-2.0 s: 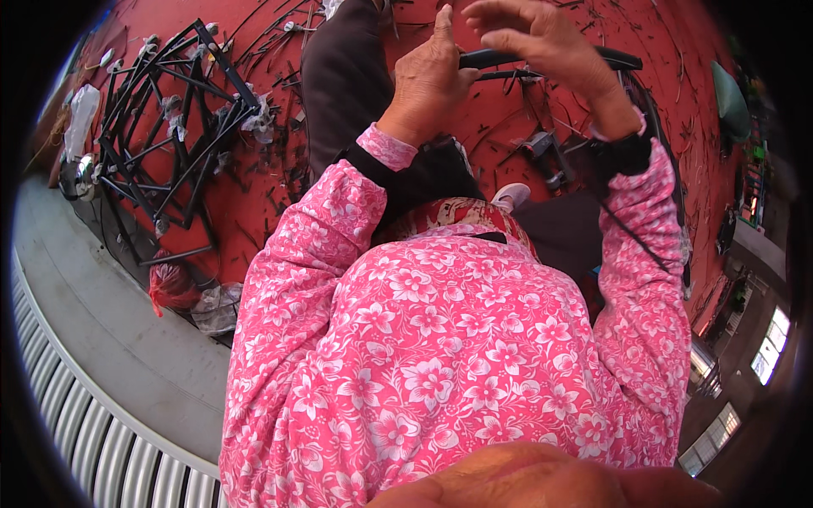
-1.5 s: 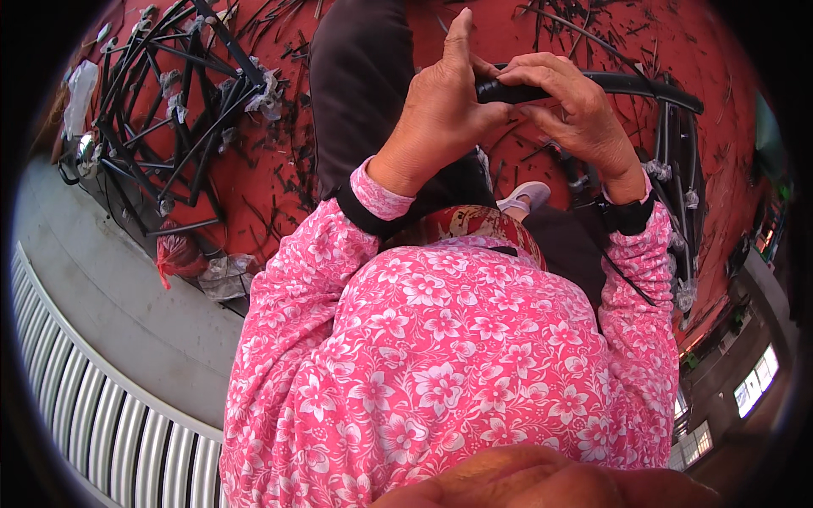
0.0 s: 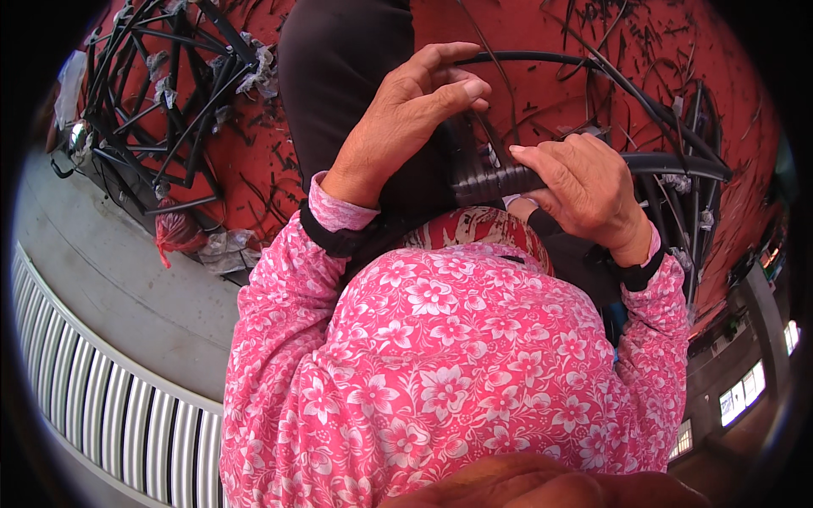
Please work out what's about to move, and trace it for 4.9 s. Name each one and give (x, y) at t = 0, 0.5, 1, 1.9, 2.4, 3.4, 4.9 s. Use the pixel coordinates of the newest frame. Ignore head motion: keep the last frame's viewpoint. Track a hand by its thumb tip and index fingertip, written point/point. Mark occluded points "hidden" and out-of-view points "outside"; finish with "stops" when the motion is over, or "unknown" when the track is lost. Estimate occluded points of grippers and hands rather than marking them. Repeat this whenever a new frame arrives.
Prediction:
black curved metal tube frame: (616, 161) (616, 167) (619, 169) (639, 104) (630, 87) (650, 100) (632, 80)
long dark plastic rattan strip: (489, 127) (494, 148) (501, 152) (522, 70) (503, 87) (571, 129) (622, 130)
left hand: (477, 85)/(479, 54) (519, 132)/(544, 99) (529, 144)/(536, 135) (509, 100)/(531, 66) (508, 81)/(524, 37) (531, 98)/(516, 23) (534, 81)/(528, 36)
right hand: (534, 192)/(522, 148) (530, 198)/(515, 155) (527, 194)/(520, 162) (541, 100)/(553, 68) (485, 97)/(489, 73) (550, 28)/(530, 31) unknown

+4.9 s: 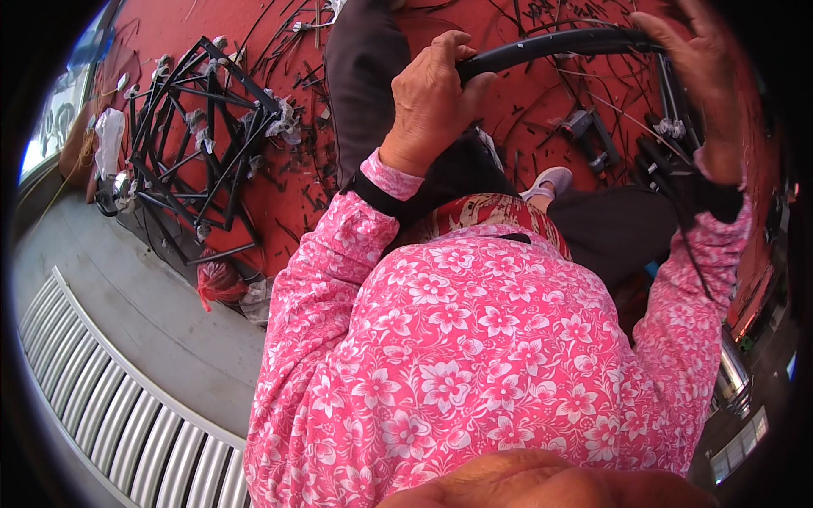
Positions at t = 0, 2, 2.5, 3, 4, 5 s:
black curved metal tube frame: (565, 42) (681, 185) (676, 76) outside hidden hidden
long dark plastic rattan strip: (578, 89) (617, 29) (355, 19) (472, 39) (690, 39) (594, 64)
left hand: (492, 77)/(469, 39) (447, 6)/outside (239, 40)/(249, 47) (309, 93)/(288, 70) unknown

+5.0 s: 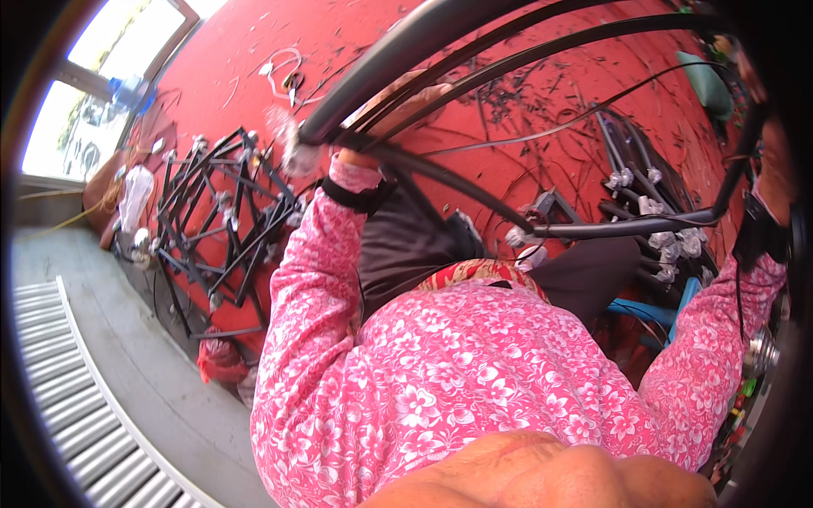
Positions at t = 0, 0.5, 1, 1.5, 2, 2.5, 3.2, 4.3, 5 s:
black curved metal tube frame: hidden hidden (502, 87) (506, 117) (507, 113) (502, 112) (503, 118) (492, 114) (485, 108)
long dark plastic rattan strip: (533, 133) (337, 136) (330, 152) (382, 171) (407, 175) (396, 138) (429, 83) (433, 79) (410, 94)
left hand: (430, 102)/(441, 114) (417, 108)/(419, 119) (429, 120)/(431, 129) (422, 174)/(426, 178) (416, 183)/(417, 186) (421, 176)/(416, 179) (427, 58)/(415, 46) (437, 40)/(411, 35) (407, 125)/(408, 103)

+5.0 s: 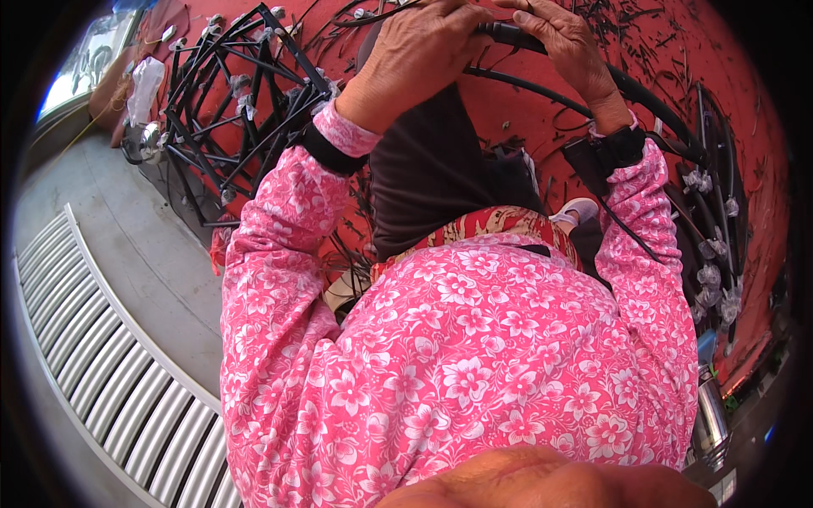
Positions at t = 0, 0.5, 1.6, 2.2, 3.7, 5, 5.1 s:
black curved metal tube frame: (578, 63) (578, 59) (602, 83) (626, 115) (620, 110) (625, 125) (619, 121)
long dark plastic rattan strip: (489, 15) (440, 43) (541, 28) (528, 31) (523, 105) (539, 44) (542, 40)
left hand: (479, 51)/(484, 25) (493, 42)/(505, 18) (544, 79)/(526, 48) (528, 102)/(537, 76) (527, 101)/(532, 65) (554, 115)/(567, 86) (555, 115)/(569, 83)
right hand: (519, 16)/(502, 6) (543, 13)/(527, 0) (530, 7)/(520, 3) (522, 30)/(514, 33) (522, 113)/(524, 101) (546, 73)/(549, 70) (559, 44)/(565, 38)

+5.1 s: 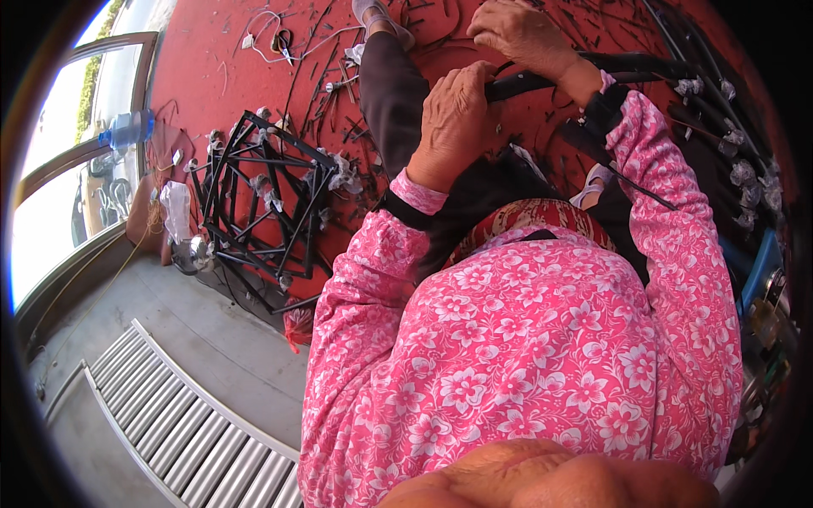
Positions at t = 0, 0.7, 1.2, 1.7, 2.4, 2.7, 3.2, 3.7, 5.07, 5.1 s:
black curved metal tube frame: (559, 76) (571, 69) (566, 75) (571, 77) (592, 68) (584, 52) (490, 21) outside (162, 18) (171, 14)
long dark plastic rattan strip: (457, 44) (501, 117) (487, 61) (470, 55) (459, 33) (559, 58) outside (364, 96) (308, 148) (309, 143)
left hand: (503, 105)/(495, 71) (495, 103)/(484, 66) (508, 108)/(478, 63) (507, 111)/(490, 81) (504, 110)/(497, 81) (500, 82)/(488, 58) (403, 31)/(357, 12) (248, 3)/(207, 31) (107, 153)/(88, 184) (116, 139)/(94, 173)
right hand: (473, 39)/(475, 30) (503, 132)/(509, 121) (468, 12)/(473, 33) (457, 46)/(470, 60) (456, 17)/(462, 6) (649, 65)/(663, 62) unknown

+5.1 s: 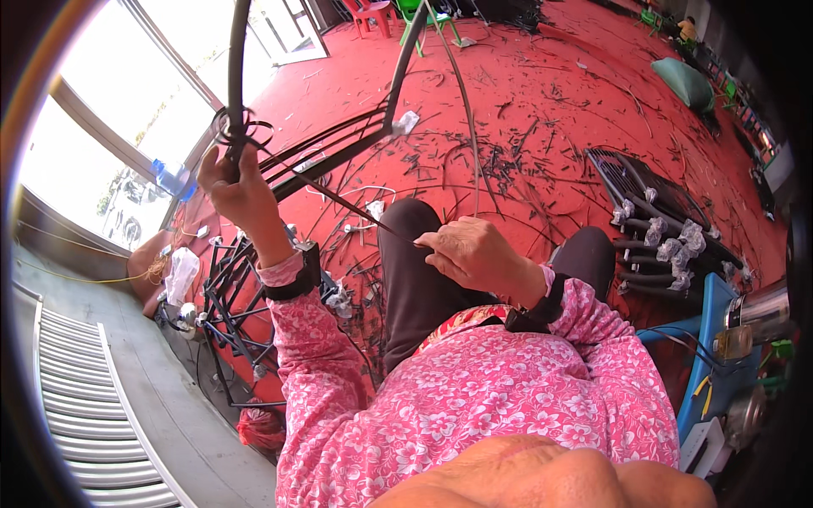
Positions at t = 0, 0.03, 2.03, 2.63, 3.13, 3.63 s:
black curved metal tube frame: (311, 102) (316, 103) (360, 143) (378, 152) (368, 156) (347, 158)
long dark plastic rattan strip: (356, 210) (356, 208) (525, 100) (486, 114) (476, 144) (514, 147)
left hand: (243, 144)/(212, 151) (253, 143)/(220, 149) (335, 165)/(312, 157) (324, 214)/(291, 203) (335, 190)/(313, 186) (322, 187)/(302, 180)
right hand: (430, 260)/(422, 240) (434, 261)/(427, 242) (705, 138)/(706, 135) (459, 105)/(460, 111) (541, 61)/(509, 64) unknown

